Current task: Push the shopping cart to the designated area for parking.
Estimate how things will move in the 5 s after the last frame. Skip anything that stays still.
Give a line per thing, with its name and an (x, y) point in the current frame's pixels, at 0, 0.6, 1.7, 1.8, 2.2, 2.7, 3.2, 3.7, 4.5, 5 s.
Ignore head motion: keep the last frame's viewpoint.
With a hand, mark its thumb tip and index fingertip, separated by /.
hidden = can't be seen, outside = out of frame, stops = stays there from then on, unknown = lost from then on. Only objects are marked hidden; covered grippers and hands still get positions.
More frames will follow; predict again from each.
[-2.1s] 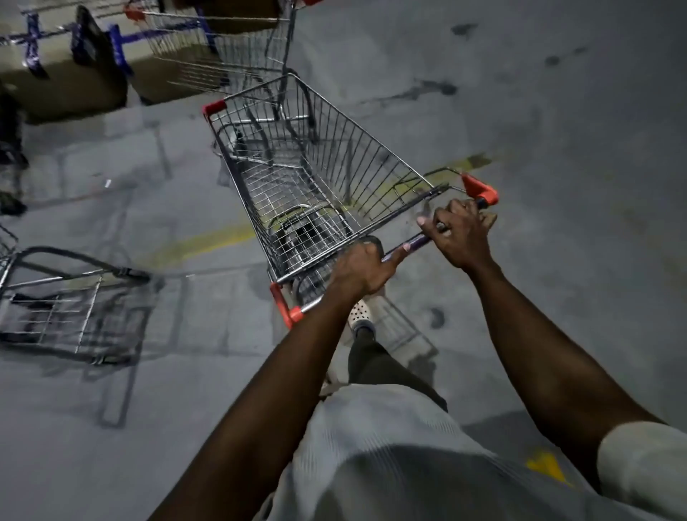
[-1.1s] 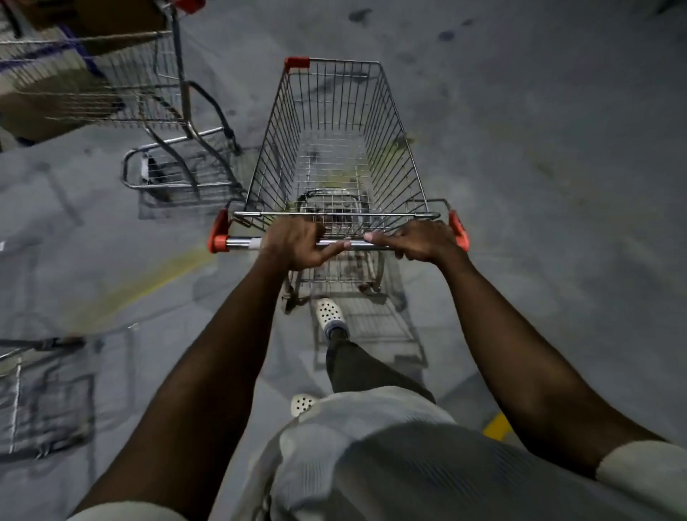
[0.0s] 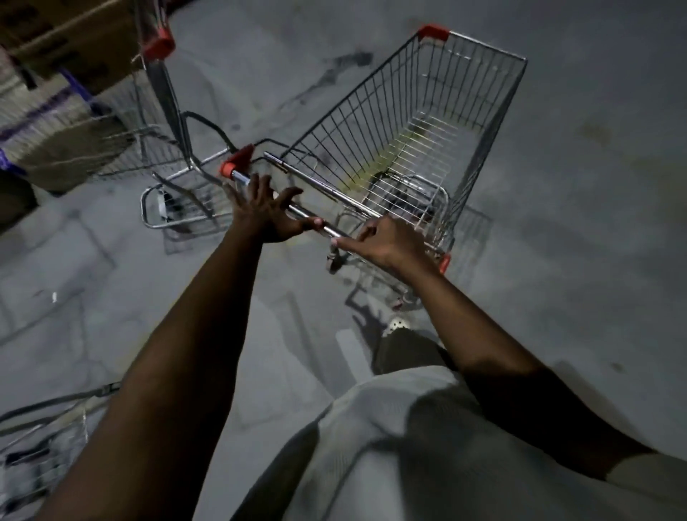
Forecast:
wire shopping cart with one red front corner: (397, 156) (505, 87) outside outside outside outside outside outside outside outside
left hand: (323, 220)/(297, 187) (406, 125)/(385, 112) (650, 5)/(581, 20) outside/(593, 9) outside outside outside outside outside outside
right hand: (334, 237)/(362, 246) (411, 163)/(428, 164) (647, 17)/(672, 58) (662, 5)/outside outside outside outside outside outside outside

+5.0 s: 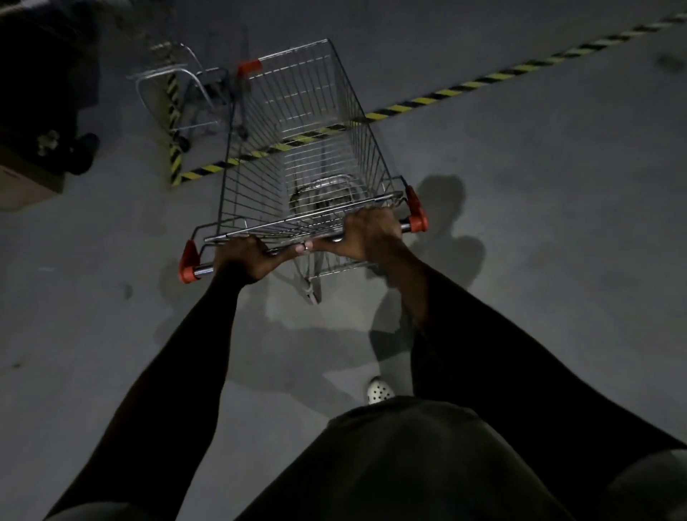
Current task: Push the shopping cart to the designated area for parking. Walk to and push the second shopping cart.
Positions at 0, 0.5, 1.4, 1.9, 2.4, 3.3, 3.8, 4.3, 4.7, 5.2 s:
wire shopping cart with one red front corner: (306, 161) (281, 43) outside outside outside (271, 69) (271, 69) hidden hidden hidden
left hand: (303, 249)/(258, 270) (286, 120)/(262, 139) outside outside outside (266, 92)/(266, 104) (278, 170)/(284, 173) (281, 318)/(286, 315) (230, 513)/(235, 506) outside
right hand: (311, 247)/(361, 241) (297, 101)/(332, 101) outside outside outside (263, 71)/(257, 79) (270, 150)/(262, 163) (246, 307)/(244, 321) (185, 509)/(188, 518) outside

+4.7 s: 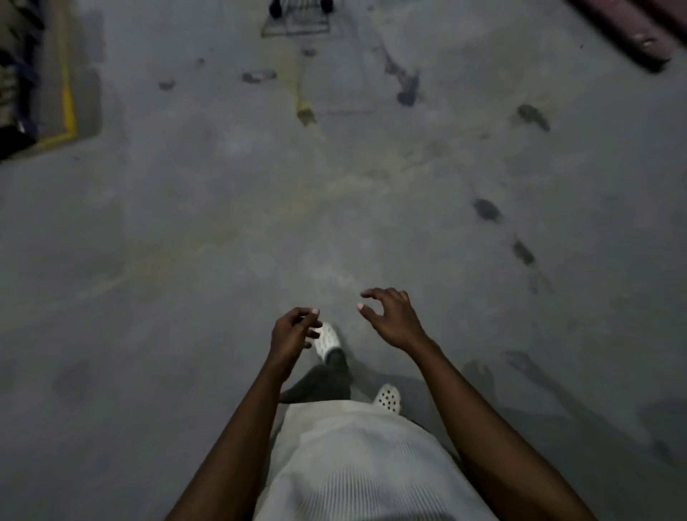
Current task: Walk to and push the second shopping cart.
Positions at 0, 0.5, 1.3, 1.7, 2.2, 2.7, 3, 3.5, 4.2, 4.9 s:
wire shopping cart with two red front corners: (301, 9) (301, 9) (301, 9) (301, 9) (301, 9) (301, 9) (301, 9) outside outside outside
left hand: (316, 311)/(318, 314) (316, 129)/(317, 136) outside outside outside outside outside outside outside outside
right hand: (359, 304)/(362, 294) (345, 133)/(348, 133) outside outside outside outside outside outside outside outside

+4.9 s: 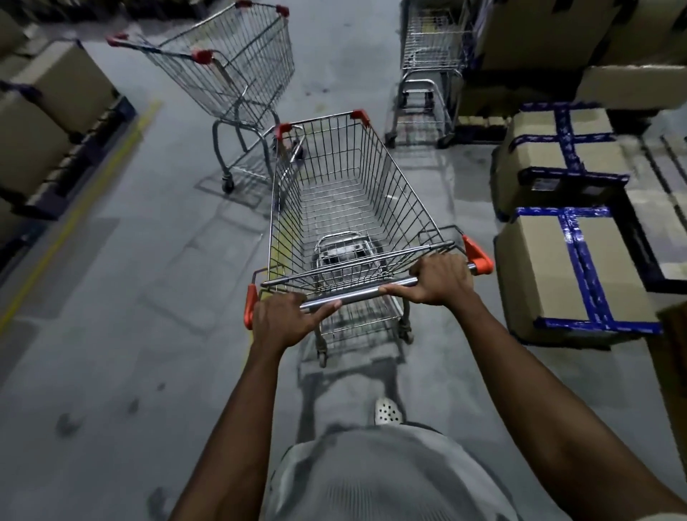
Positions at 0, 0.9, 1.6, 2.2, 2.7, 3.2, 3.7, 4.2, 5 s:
wire shopping cart with two red front corners: (343, 215) (233, 234) (79, 249) outside outside outside outside outside outside
left hand: (338, 304)/(300, 318) (242, 323)/(216, 353) (120, 309)/(108, 340) (27, 289)/(23, 328) outside outside outside outside outside
right hand: (382, 286)/(431, 286) (279, 289)/(326, 276) (147, 275)/(195, 248) (53, 253)/(105, 228) outside/(32, 209) outside outside outside outside

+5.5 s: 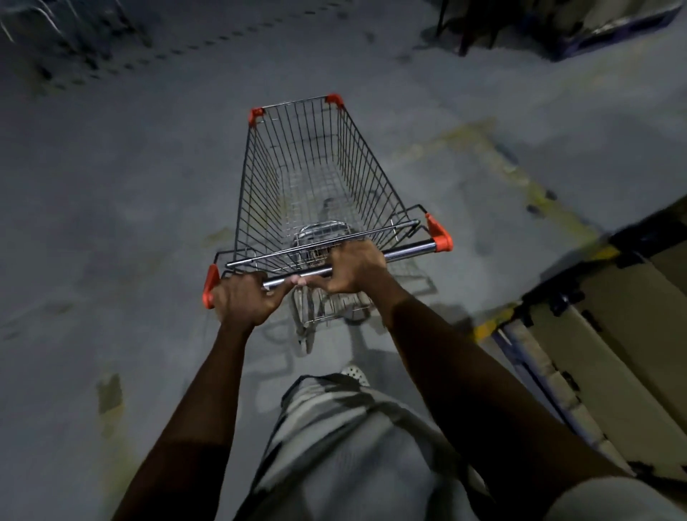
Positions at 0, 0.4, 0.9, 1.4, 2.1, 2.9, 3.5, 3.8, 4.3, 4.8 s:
wire shopping cart with two red front corners: (313, 199) (296, 122) (281, 58) (265, 10) outside outside outside outside outside outside
left hand: (299, 273)/(266, 288) (297, 189)/(271, 208) (286, 106)/(265, 134) (272, 52)/(255, 82) (241, 3)/(229, 25) outside outside outside outside outside
right hand: (301, 281)/(349, 270) (298, 193)/(338, 182) (288, 106)/(315, 113) (276, 56)/(301, 55) outside/(271, 5) outside outside outside outside outside

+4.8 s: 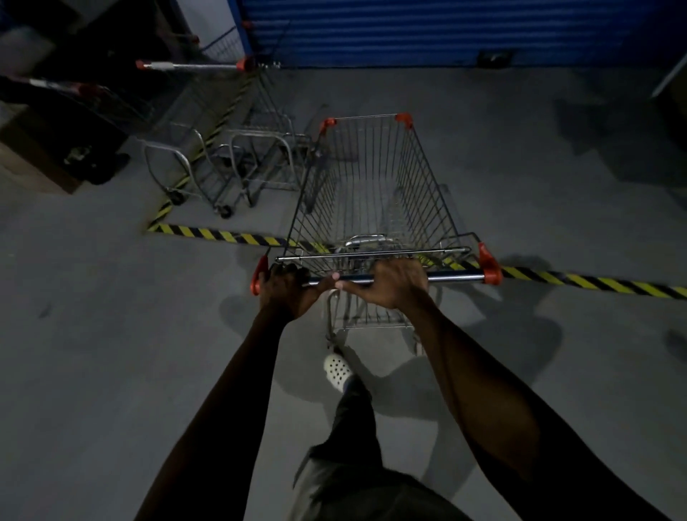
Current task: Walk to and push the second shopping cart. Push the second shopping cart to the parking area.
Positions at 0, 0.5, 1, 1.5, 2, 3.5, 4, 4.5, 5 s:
wire shopping cart with two red front corners: (370, 204) (367, 114) (370, 69) (363, 29) (341, 17) hidden hidden hidden hidden
left hand: (336, 273)/(305, 287) (329, 164)/(323, 182) (331, 106)/(324, 125) (324, 63)/(318, 77) (314, 84)/(299, 67) (43, 393)/(51, 392) outside outside unknown
right hand: (339, 283)/(385, 288) (342, 168)/(379, 181) (341, 110)/(373, 122) (334, 57)/(359, 75) (325, 60)/(336, 55) (53, 372)/(52, 378) outside outside outside

